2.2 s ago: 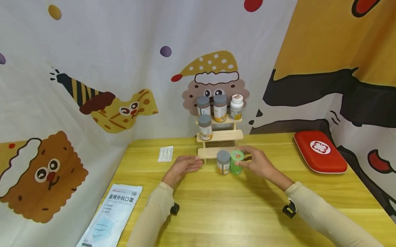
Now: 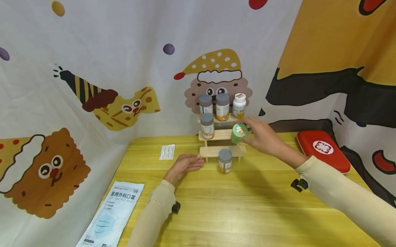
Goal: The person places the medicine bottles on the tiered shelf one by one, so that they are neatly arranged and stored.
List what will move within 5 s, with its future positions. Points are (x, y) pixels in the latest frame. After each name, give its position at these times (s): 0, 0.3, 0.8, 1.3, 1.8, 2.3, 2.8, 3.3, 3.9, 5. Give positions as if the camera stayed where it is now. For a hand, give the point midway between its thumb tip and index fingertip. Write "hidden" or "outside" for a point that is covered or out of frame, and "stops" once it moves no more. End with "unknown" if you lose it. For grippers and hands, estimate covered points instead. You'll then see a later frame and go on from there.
green medicine bottle: (238, 133) (232, 128) (226, 126) stops
right hand: (240, 131) (234, 126) (227, 123) (226, 119) (226, 118) (227, 119) (230, 125) (229, 142) (227, 154) (226, 157)

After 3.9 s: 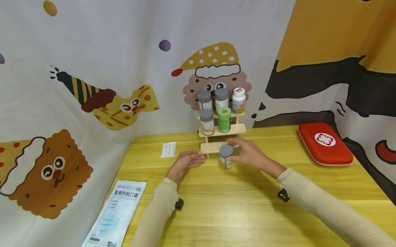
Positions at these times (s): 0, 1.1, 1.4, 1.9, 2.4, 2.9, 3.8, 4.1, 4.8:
gray-capped medicine bottle: (226, 156) (226, 157) (226, 157) (230, 156) (241, 147) (244, 129) (241, 120) stops
right hand: (228, 150) (227, 153) (227, 154) (231, 153) (241, 141) (246, 123) (243, 114) stops

